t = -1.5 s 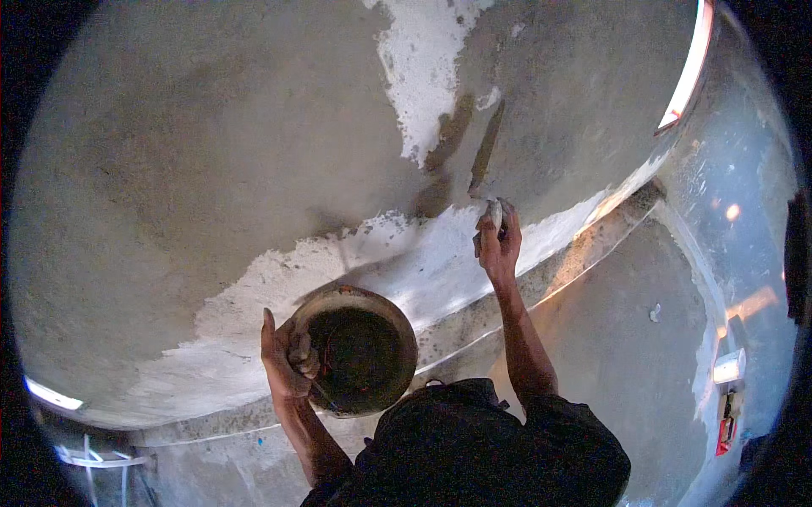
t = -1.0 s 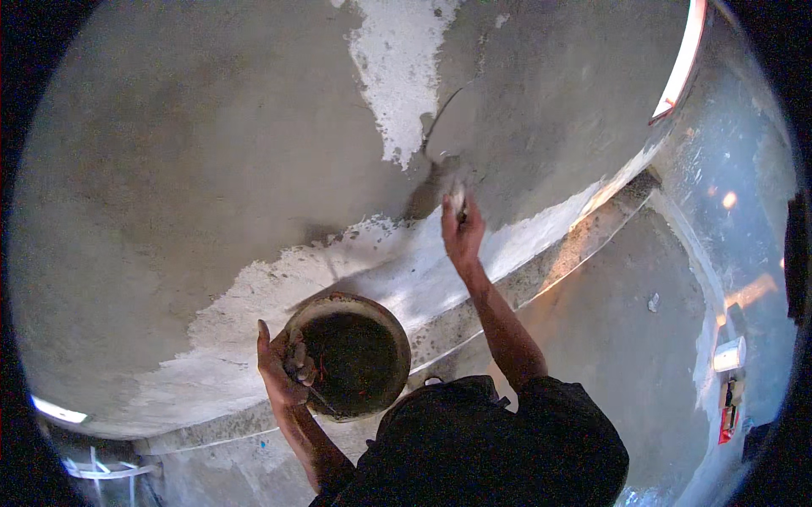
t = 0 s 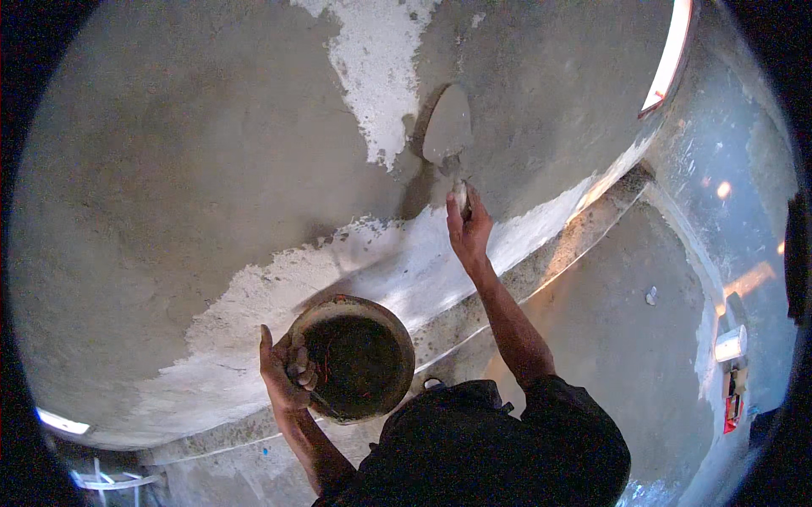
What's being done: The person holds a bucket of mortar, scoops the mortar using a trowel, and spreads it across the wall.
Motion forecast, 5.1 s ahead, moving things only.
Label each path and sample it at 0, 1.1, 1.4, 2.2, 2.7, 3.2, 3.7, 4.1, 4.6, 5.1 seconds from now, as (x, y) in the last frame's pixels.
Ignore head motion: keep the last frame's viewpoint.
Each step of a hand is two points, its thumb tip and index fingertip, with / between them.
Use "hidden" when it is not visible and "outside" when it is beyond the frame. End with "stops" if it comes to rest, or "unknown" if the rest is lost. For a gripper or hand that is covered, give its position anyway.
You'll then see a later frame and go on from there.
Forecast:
round mortar bucket: (351, 359) (358, 366) (356, 368) (353, 366) (357, 362) (361, 363) (359, 361) (358, 366) (368, 366) (368, 360)
pointed masonry trowel: (449, 139) (461, 130) (380, 193) (436, 200) (410, 212) (419, 191) (446, 159) (455, 182) (443, 199) (427, 198)
left hand: (259, 328)/(299, 345) (269, 338)/(311, 341) (269, 338)/(312, 341) (267, 338)/(306, 348) (273, 332)/(309, 353) (278, 329)/(315, 347) (278, 330)/(322, 337) (277, 329)/(318, 345) (285, 326)/(326, 329) (287, 328)/(331, 339)
right hand: (447, 198)/(459, 184) (458, 185)/(456, 196) (415, 236)/(418, 226) (446, 239)/(448, 246) (430, 250)/(437, 242) (430, 232)/(434, 236) (445, 199)/(456, 203) (461, 226)/(463, 230) (452, 234)/(459, 240) (435, 236)/(446, 232)

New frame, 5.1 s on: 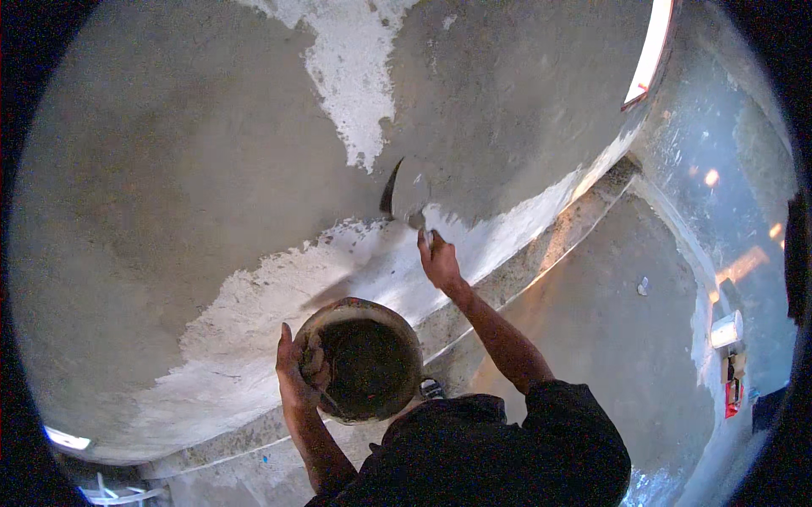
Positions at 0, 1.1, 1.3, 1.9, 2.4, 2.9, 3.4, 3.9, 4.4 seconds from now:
round mortar bucket: (358, 359) (350, 358) (346, 366) (341, 371) (327, 373) (272, 398) (261, 397) (281, 380) (302, 352)
pointed masonry trowel: (411, 199) (415, 210) (411, 252) (396, 290) (377, 323) (325, 364) (323, 379) (325, 384) (383, 305)
left hand: (277, 329)/(320, 339) (275, 330)/(306, 345) (271, 337)/(302, 353) (266, 341)/(295, 355) (262, 341)/(287, 356) (229, 347)/(256, 356) (214, 339)/(240, 352) (224, 325)/(255, 335) (215, 317)/(263, 322)
right hand: (420, 236)/(432, 232) (418, 245)/(432, 234) (420, 283)/(431, 281) (418, 323)/(415, 310) (425, 329)/(432, 314) (342, 363)/(345, 358) (339, 373)/(338, 367) (355, 374)/(374, 363) (432, 335)/(419, 316)

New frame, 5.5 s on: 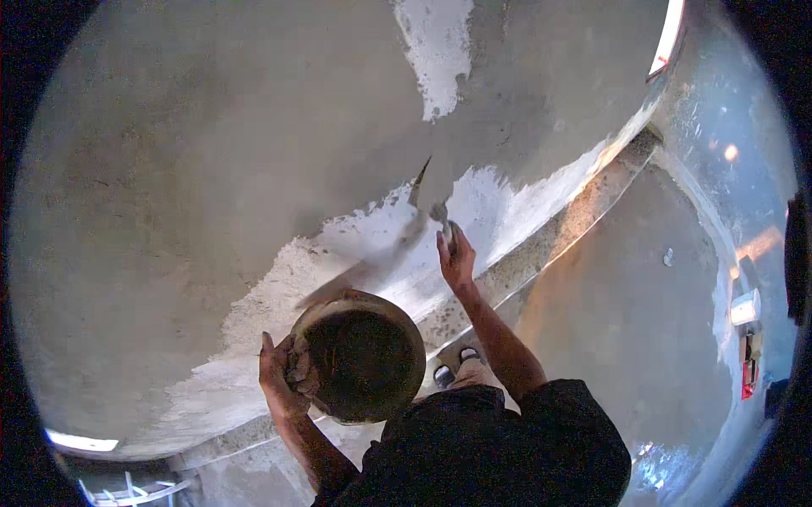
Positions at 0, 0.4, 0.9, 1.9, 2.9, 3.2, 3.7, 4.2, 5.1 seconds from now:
round mortar bucket: (357, 356) (351, 363) (354, 362) (360, 355) (376, 347) (366, 354) (364, 354) stops
pointed masonry trowel: (435, 193) (446, 169) (450, 157) (403, 210) (446, 163) (406, 202) (413, 222) (404, 201) (419, 186)
left hand: (258, 340)/(307, 332) (255, 342)/(293, 345) (261, 339)/(297, 334) (296, 341)/(295, 334) (292, 329)/(295, 332) (282, 342)/(289, 345) (282, 342)/(291, 340) (288, 338)/(295, 334) (291, 337)/(298, 332)
right hand: (441, 235)/(449, 224) (443, 217)/(441, 212) (444, 207)/(438, 203) (428, 246)/(430, 242) (449, 203)/(453, 202) (426, 239)/(433, 235) (436, 250)/(443, 240) (422, 235)/(430, 220) (441, 222)/(450, 218)

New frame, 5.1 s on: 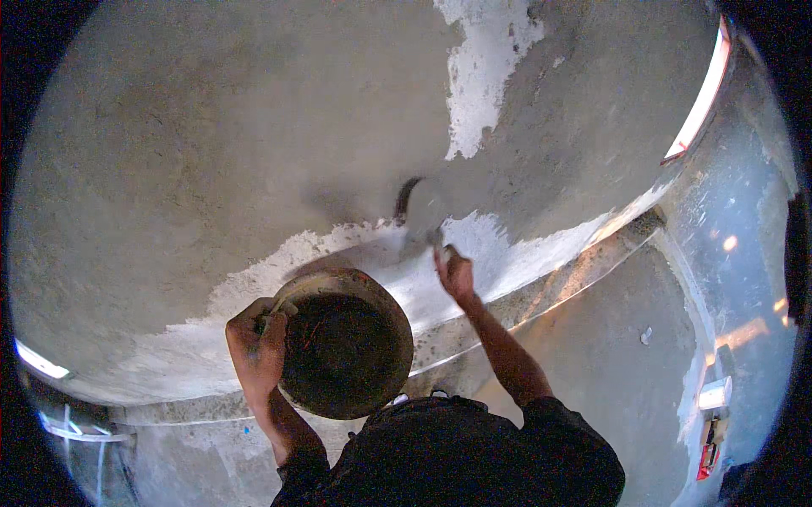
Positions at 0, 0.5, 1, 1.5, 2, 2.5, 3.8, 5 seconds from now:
round mortar bucket: (341, 342) (346, 345) (356, 348) (364, 353) (365, 353) (373, 356) (381, 357) (309, 388)
pointed masonry trowel: (426, 215) (395, 256) (427, 219) (466, 195) (456, 205) (399, 253) (439, 287) (362, 378)
left hand: (283, 312)/(290, 311) (281, 314)/(289, 314) (290, 323)/(296, 322) (302, 326)/(308, 326) (302, 328)/(310, 325) (310, 336)/(314, 331) (336, 324)/(343, 326) (292, 336)/(304, 337)
right hand: (438, 253)/(447, 251) (413, 281)/(423, 274) (426, 252)/(435, 247) (454, 232)/(458, 233) (452, 244)/(457, 244) (416, 285)/(421, 278) (497, 309)/(494, 292) (362, 367)/(364, 357)

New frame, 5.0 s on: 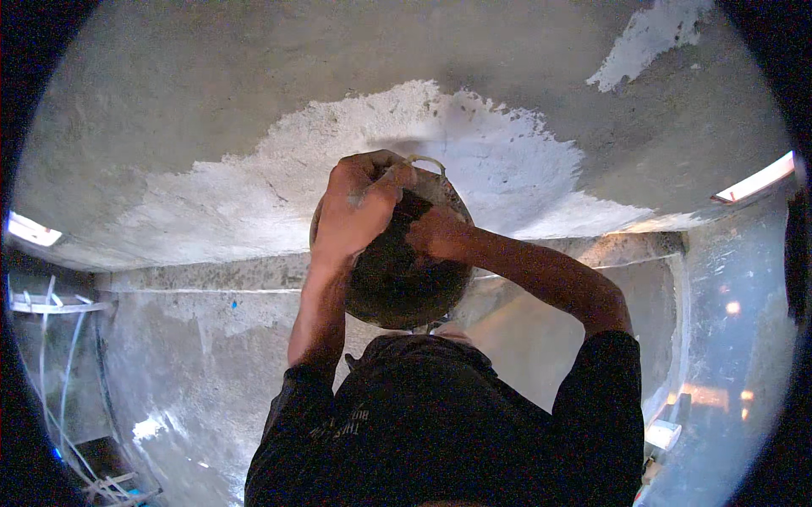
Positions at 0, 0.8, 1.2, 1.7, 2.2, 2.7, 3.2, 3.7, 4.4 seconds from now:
round mortar bucket: (395, 246) (422, 234) (440, 220) (436, 217) (432, 216) (428, 213) (441, 215) (440, 219) (433, 222)
pointed masonry trowel: (411, 262) (438, 239) (535, 193) (601, 134) (562, 109) (578, 111) (547, 111) (542, 141) (561, 113)
left hand: (403, 174)/(406, 185) (367, 137)/(388, 177) (386, 128)/(396, 160) (362, 135)/(359, 137) (361, 152)/(351, 150) (359, 156)/(350, 146) (376, 143)/(366, 151) (376, 151)/(374, 160) (369, 158)/(369, 164)
right hand: (415, 251)/(419, 241) (482, 265)/(491, 274) (544, 261)/(529, 242) (587, 180)/(579, 170) (546, 146)/(545, 146) (561, 152)/(554, 148) (534, 155)/(532, 153) (531, 177)/(531, 178) (549, 156)/(540, 161)

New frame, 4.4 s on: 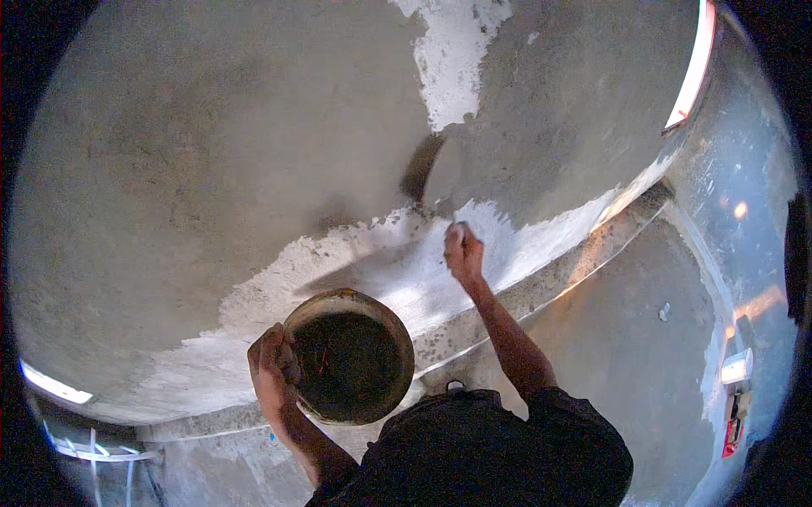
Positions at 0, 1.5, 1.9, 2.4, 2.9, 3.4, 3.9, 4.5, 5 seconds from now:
round mortar bucket: (346, 356) (364, 355) (366, 353) (366, 352) (361, 352) (353, 358) (341, 368) (318, 388) (311, 404)
pointed masonry trowel: (445, 180) (456, 185) (461, 162) (469, 170) (437, 198) (403, 262) (386, 342) (354, 357) (355, 385)
left hand: (272, 331)/(281, 330) (288, 333)/(300, 345) (288, 331)/(304, 341) (292, 332)/(306, 345) (291, 331)/(304, 343) (287, 332)/(299, 342) (285, 337)/(295, 341) (276, 342)/(288, 347) (280, 347)/(291, 363)
right hand: (451, 230)/(448, 238) (458, 224)/(468, 218) (465, 209)/(470, 206) (465, 216)/(470, 213) (445, 239)/(452, 245) (422, 293)/(436, 286) (436, 326)/(422, 303) (366, 354)/(368, 351) (365, 386)/(367, 369)

